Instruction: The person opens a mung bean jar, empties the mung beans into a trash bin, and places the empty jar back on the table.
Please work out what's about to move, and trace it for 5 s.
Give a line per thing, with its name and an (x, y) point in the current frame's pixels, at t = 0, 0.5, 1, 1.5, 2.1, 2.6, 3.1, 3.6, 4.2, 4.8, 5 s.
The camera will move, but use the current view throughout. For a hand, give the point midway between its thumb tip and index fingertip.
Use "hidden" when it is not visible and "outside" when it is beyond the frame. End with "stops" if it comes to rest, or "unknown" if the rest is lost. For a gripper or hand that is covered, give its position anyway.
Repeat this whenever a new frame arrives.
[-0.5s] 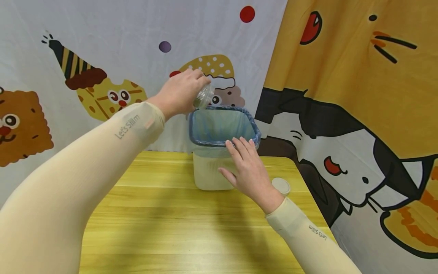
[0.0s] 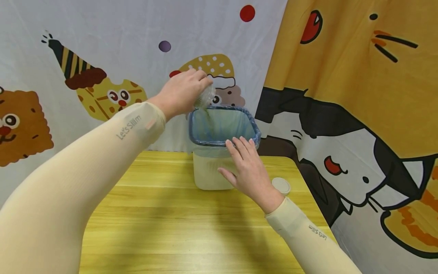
small clear plastic jar: (203, 94) (206, 97) (207, 100) (212, 99) (207, 95) (140, 86) (112, 133) (139, 162) (142, 169) (145, 171) (146, 172)
left hand: (204, 94) (207, 90) (208, 95) (218, 102) (209, 91) (143, 84) (116, 133) (140, 162) (143, 169) (146, 172) (147, 173)

